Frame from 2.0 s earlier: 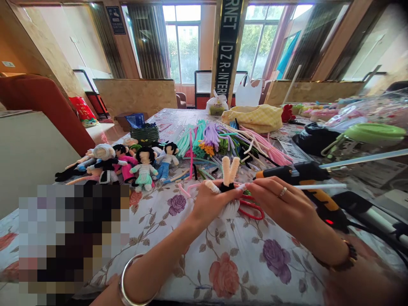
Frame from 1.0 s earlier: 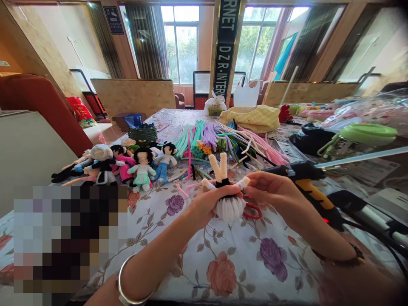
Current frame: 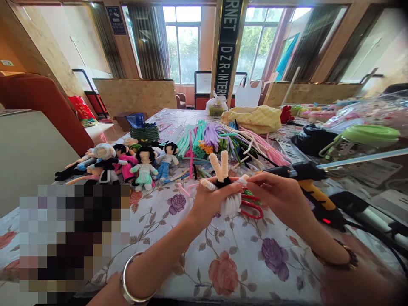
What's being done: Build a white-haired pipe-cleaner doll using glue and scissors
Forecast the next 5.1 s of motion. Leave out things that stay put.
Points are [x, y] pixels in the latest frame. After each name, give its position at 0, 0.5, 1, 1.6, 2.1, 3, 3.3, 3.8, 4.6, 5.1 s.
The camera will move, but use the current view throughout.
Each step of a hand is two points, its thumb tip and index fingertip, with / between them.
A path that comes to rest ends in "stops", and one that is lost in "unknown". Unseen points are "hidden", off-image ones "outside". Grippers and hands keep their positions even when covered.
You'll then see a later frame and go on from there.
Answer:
white-haired pipe-cleaner doll: [224, 184] [224, 185] [227, 187] [228, 193] [226, 191] [223, 185] stops
white pipe cleaner: [244, 179] [245, 181] [248, 186] [289, 182] [288, 183] [245, 181] [245, 181] [261, 188] [245, 182] [267, 195]
left hand: [243, 182]/[239, 181] [240, 179]/[237, 187] [243, 187]/[243, 192] [251, 209]/[241, 211] [247, 200]/[239, 205] [242, 181]/[240, 188] [242, 182]/[243, 183] [242, 182]/[241, 182] [243, 182]/[239, 185] [240, 184]/[238, 179]
right hand: [245, 186]/[247, 186] [246, 189]/[247, 190] [246, 194]/[245, 190] [251, 197]/[249, 201] [255, 197]/[244, 196] [247, 186]/[245, 190] [247, 189]/[244, 190] [246, 190]/[245, 190] [246, 187]/[239, 187] [247, 186]/[246, 187]

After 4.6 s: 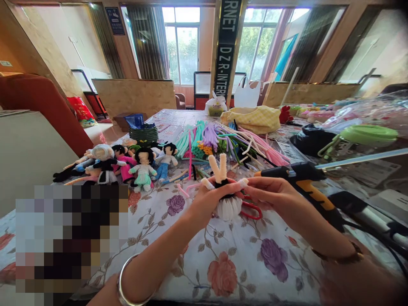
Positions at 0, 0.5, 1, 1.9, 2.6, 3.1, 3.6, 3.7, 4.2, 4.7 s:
white-haired pipe-cleaner doll: [223, 185] [222, 187] [224, 189] [224, 186] [232, 187] [235, 179] [227, 175] [228, 176] [227, 183] [223, 185]
white pipe cleaner: [244, 183] [266, 196] [267, 199] [244, 182] [255, 192] [260, 172] [263, 155] [262, 157] [261, 155] [253, 159]
left hand: [242, 183]/[238, 186] [238, 185]/[237, 180] [240, 186]/[240, 183] [242, 184]/[241, 182] [245, 197]/[234, 169] [234, 182]/[225, 159] [238, 183]/[214, 156] [238, 184]/[216, 158] [241, 187]/[228, 169] [240, 185]/[226, 174]
right hand: [245, 187]/[238, 188] [246, 187]/[245, 187] [245, 191]/[245, 192] [246, 189]/[242, 194] [263, 187]/[253, 189] unknown

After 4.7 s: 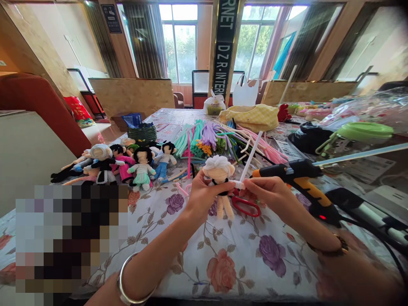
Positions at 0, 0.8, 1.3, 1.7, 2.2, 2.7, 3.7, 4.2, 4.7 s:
white-haired pipe-cleaner doll: [221, 183] [221, 182] [219, 181] [217, 181] [214, 180] [213, 180] [214, 180] [219, 182] [222, 184]
white pipe cleaner: [251, 156] [258, 158] [272, 178] [257, 196] [239, 212] [239, 207] [236, 180] [241, 183] [244, 189]
left hand: [239, 183]/[224, 173] [236, 183]/[222, 170] [235, 181]/[220, 169] [233, 180]/[218, 169] [229, 176]/[215, 165] [231, 174]/[216, 166] [231, 175]/[220, 173] [234, 179]/[226, 177] [239, 185]/[229, 175]
right hand: [243, 181]/[240, 194] [243, 183]/[241, 182] [246, 184]/[245, 182] [244, 188]/[239, 185] [240, 218]/[234, 197] [239, 192]/[252, 193] [238, 191]/[233, 180] [243, 187]/[236, 188] [249, 184]/[238, 183]

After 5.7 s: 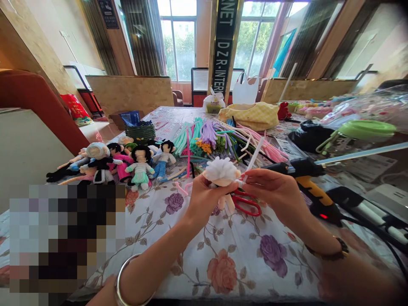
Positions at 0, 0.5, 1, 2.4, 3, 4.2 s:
white-haired pipe-cleaner doll: [222, 180] [232, 189] [227, 195] [226, 201] stops
white pipe cleaner: [254, 157] [293, 188] [243, 174] [238, 171] [241, 175] [240, 178]
left hand: [241, 184]/[232, 176] [232, 184]/[226, 163] [239, 185]/[226, 169] [238, 191]/[230, 174] [241, 190]/[228, 172] [239, 190]/[226, 173]
right hand: [244, 188]/[245, 176] [258, 180]/[274, 181] [250, 184]/[253, 181] [253, 195]/[252, 193] [247, 193]/[247, 187] [248, 192]/[248, 189]

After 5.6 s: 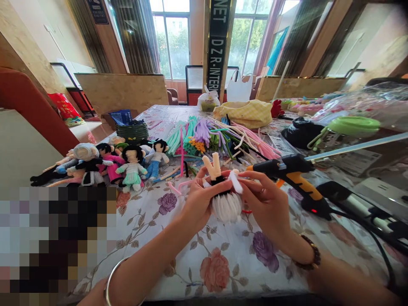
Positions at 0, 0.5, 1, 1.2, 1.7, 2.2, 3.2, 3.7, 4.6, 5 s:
white-haired pipe-cleaner doll: [222, 189] [223, 187] [224, 188] [224, 188] [223, 189] [220, 188] [222, 190] [220, 191] [220, 198] [220, 200]
white pipe cleaner: [236, 182] [245, 203] [234, 201] [238, 201] [239, 204] [267, 214] [274, 203] [245, 194] [229, 190] [240, 202]
left hand: [234, 181]/[221, 168] [239, 185]/[225, 173] [241, 189]/[227, 170] [241, 189]/[228, 173] [242, 191]/[230, 178] [241, 187]/[227, 177] [238, 189]/[233, 179] [235, 185]/[225, 174] [237, 189]/[226, 174] [237, 191]/[228, 178]
right hand: [237, 185]/[237, 177] [242, 185]/[244, 181] [245, 184]/[245, 181] [244, 185]/[244, 181] [243, 185]/[242, 184] [241, 182]/[244, 180] [238, 179]/[237, 182] [236, 181]/[230, 179] [236, 186]/[234, 183] [235, 187]/[232, 185]

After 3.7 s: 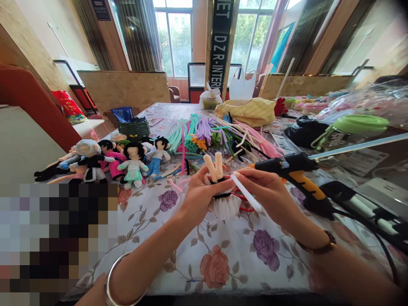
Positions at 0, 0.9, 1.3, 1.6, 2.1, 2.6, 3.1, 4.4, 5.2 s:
white-haired pipe-cleaner doll: [221, 189] [221, 196] [221, 198] [220, 198] [220, 198] [219, 194] [221, 193] [215, 185] [209, 180]
white pipe cleaner: [246, 192] [230, 187] [241, 200] [236, 204] [240, 196] [223, 175] [223, 179] [258, 177] [247, 170]
left hand: [237, 182]/[226, 171] [238, 187]/[227, 172] [239, 188]/[230, 175] [235, 189]/[229, 176] [234, 189]/[230, 178] [233, 183]/[228, 173] [232, 184]/[224, 170] [230, 171]/[218, 170] [222, 167]/[211, 166]

